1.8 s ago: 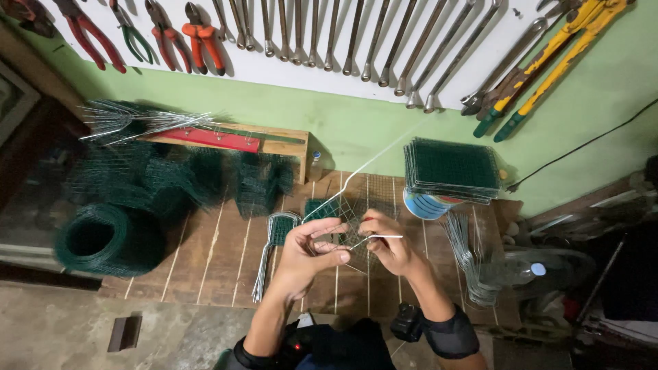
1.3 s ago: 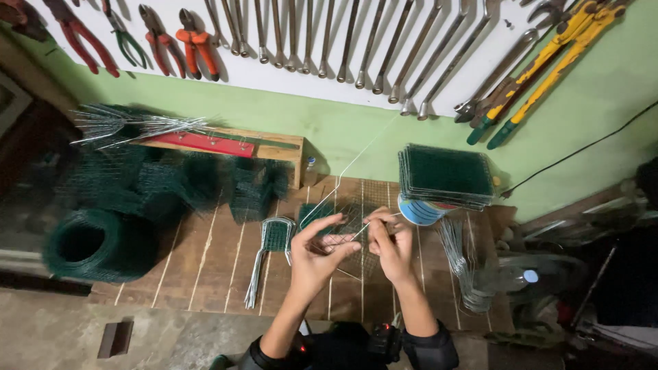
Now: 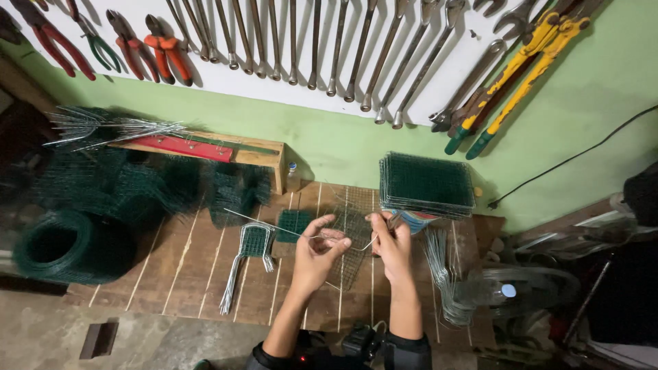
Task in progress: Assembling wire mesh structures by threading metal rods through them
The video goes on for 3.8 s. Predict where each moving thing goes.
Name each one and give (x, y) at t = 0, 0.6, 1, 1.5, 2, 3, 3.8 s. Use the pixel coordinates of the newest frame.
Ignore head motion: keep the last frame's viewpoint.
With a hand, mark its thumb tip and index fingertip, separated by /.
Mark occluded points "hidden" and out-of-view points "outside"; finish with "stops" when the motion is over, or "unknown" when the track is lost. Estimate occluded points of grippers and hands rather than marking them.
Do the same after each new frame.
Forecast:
small red-handled pliers: (387, 226) (374, 223) (372, 224) (377, 222) (381, 222) stops
left hand: (347, 243)/(334, 218) (339, 242)/(313, 213) (345, 249)/(322, 215) (339, 242)/(328, 223) (342, 243)/(335, 224) (346, 246)/(340, 226) (334, 239)/(328, 223)
right hand: (375, 216)/(367, 221) (364, 218)/(362, 206) (363, 217)/(360, 207) (362, 215)/(359, 211) (370, 217)/(365, 209) (372, 213)/(367, 209) (365, 226)/(363, 217)

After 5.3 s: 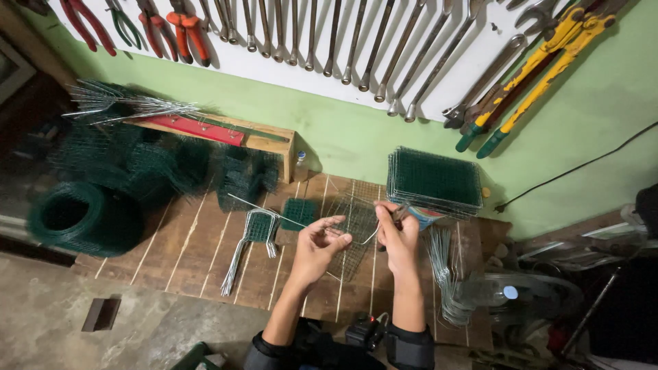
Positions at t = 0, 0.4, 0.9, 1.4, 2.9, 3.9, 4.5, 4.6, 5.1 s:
bent metal rod frame with small mesh piece: (341, 226) (344, 225) (344, 218) (336, 213) (331, 218) (312, 206) (312, 200) stops
small red-handled pliers: (393, 218) (395, 217) (394, 218) (370, 232) (365, 229) (353, 224) (335, 217) stops
left hand: (348, 238)/(345, 219) (349, 235)/(347, 216) (341, 227)/(336, 210) (333, 222)/(326, 204) (328, 223)/(319, 209) (324, 220)/(317, 208) (317, 213)/(308, 201) stops
right hand: (379, 210)/(376, 205) (381, 207)/(377, 204) (373, 211)/(377, 202) (347, 229)/(351, 219) (342, 224)/(341, 227) (336, 219)/(338, 220) (337, 225)/(340, 213) (332, 223)/(335, 212) (333, 219)/(330, 214)

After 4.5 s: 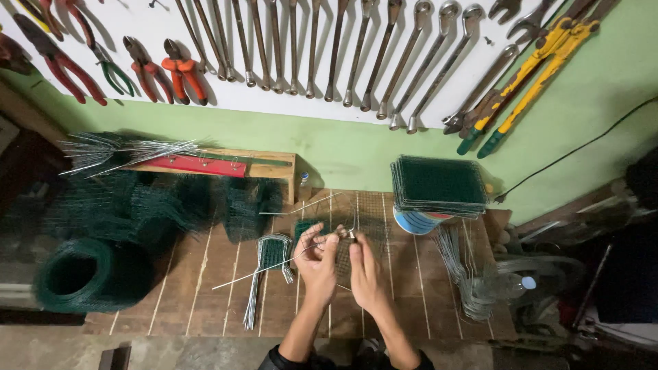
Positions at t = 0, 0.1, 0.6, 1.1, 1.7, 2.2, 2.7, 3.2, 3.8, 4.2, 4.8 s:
bent metal rod frame with small mesh piece: (327, 224) (329, 223) (332, 224) (335, 221) (343, 228) (347, 232) (345, 230) (344, 233) (341, 233) (345, 234) (333, 231)
small red-handled pliers: (352, 238) (349, 238) (353, 239) (357, 240) (372, 240) (379, 237) (376, 233) (375, 233) (372, 232) (377, 232) (360, 245)
left hand: (334, 237)/(322, 226) (333, 237)/(322, 227) (338, 238)/(326, 228) (340, 240)/(330, 225) (342, 245)/(336, 229) (344, 247)/(342, 231) (343, 248)/(340, 233) (340, 248)/(341, 234) (339, 248)/(338, 237) (344, 250)/(344, 237) (342, 247)/(335, 235)

